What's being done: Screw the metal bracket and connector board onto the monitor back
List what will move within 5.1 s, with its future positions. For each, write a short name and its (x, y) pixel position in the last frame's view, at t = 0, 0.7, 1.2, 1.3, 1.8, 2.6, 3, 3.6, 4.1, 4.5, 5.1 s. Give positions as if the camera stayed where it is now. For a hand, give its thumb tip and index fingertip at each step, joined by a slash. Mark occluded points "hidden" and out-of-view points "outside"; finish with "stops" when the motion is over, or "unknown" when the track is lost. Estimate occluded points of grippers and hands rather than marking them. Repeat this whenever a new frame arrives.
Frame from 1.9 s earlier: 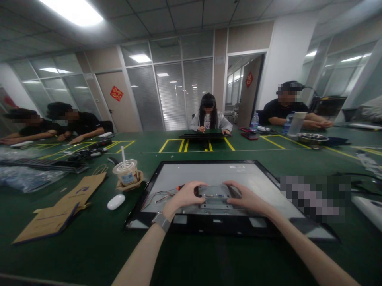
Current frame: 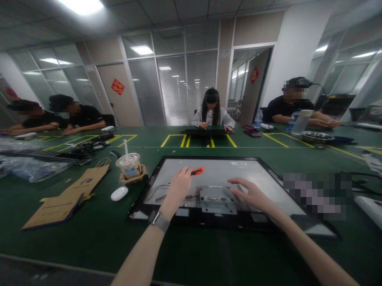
orange and black screwdriver: (195, 172) (249, 169) (244, 178) (243, 178) (241, 178) (239, 181) (236, 183) (233, 179) (236, 182) stops
left hand: (191, 177)/(194, 175) (201, 175)/(204, 171) (197, 184)/(202, 183) stops
right hand: (230, 189)/(226, 183) (251, 164)/(249, 159) (241, 172)/(246, 166) (241, 173)/(245, 165) (240, 174)/(243, 167) (238, 180)/(241, 167) (233, 183)/(238, 171) (230, 177)/(226, 166) (230, 180)/(231, 169) (237, 177)/(232, 168) (235, 177)/(234, 170)

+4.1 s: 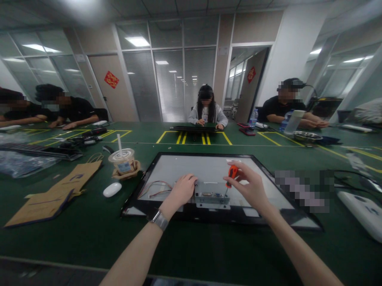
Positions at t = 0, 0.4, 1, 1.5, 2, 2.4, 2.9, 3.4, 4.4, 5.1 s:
right hand: (224, 176)/(226, 166) (231, 174)/(226, 164) (230, 174)/(228, 166) (232, 173)/(230, 168) (231, 175)/(228, 169) (231, 174)/(228, 166) (235, 173)/(228, 165) (232, 174)/(228, 169) (234, 172)/(227, 167) (232, 174)/(229, 172)

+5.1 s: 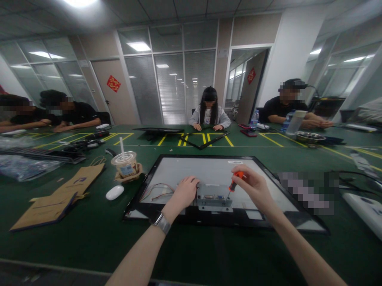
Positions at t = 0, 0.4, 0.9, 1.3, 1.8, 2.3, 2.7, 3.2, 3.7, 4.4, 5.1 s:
right hand: (234, 177)/(231, 174) (233, 176)/(231, 173) (234, 176)/(231, 172) (232, 177)/(230, 173) (233, 176)/(233, 175) (237, 176)/(231, 177) (238, 175)/(233, 177) (238, 176)/(233, 177) (238, 173)/(231, 172) (237, 176)/(231, 177) (238, 170)/(232, 166)

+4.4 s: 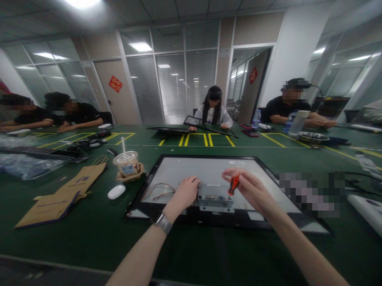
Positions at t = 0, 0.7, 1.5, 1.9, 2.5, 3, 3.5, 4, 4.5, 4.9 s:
orange and black screwdriver: (233, 185) (236, 180) (233, 182) (236, 182) (235, 181) (234, 181) (236, 180) (232, 180) (228, 178) (231, 181)
right hand: (238, 176)/(232, 177) (240, 171)/(234, 166) (239, 173)/(233, 169) (240, 172)/(236, 169) (241, 172)/(233, 168) (241, 171)/(232, 168) (242, 170)/(235, 168) (237, 171)/(228, 168) (225, 171)/(219, 166) (233, 170)/(228, 171)

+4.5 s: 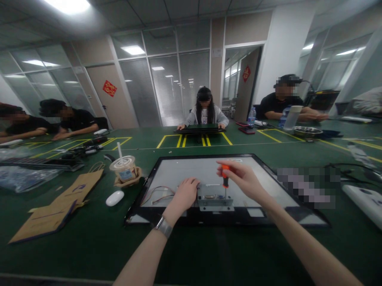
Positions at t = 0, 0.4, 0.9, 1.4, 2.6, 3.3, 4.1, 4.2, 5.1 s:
right hand: (222, 170)/(216, 166) (230, 169)/(226, 171) (229, 171)/(223, 167) (225, 174)/(223, 172) (226, 172)/(224, 167) (230, 171)/(224, 169) (226, 174)/(226, 172) (229, 171)/(225, 169) (231, 170)/(226, 172)

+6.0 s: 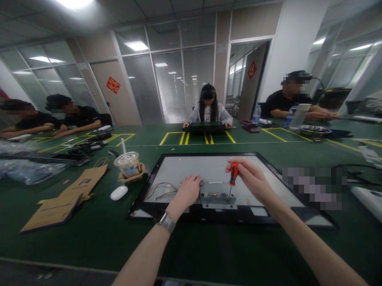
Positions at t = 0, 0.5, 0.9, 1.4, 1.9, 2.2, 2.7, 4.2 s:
right hand: (236, 165)/(228, 164) (235, 166)/(227, 167) (235, 167)/(227, 167) (235, 167)/(227, 165) (232, 170)/(225, 165) (228, 173)/(224, 165) (232, 171)/(229, 168) (231, 170)/(227, 165)

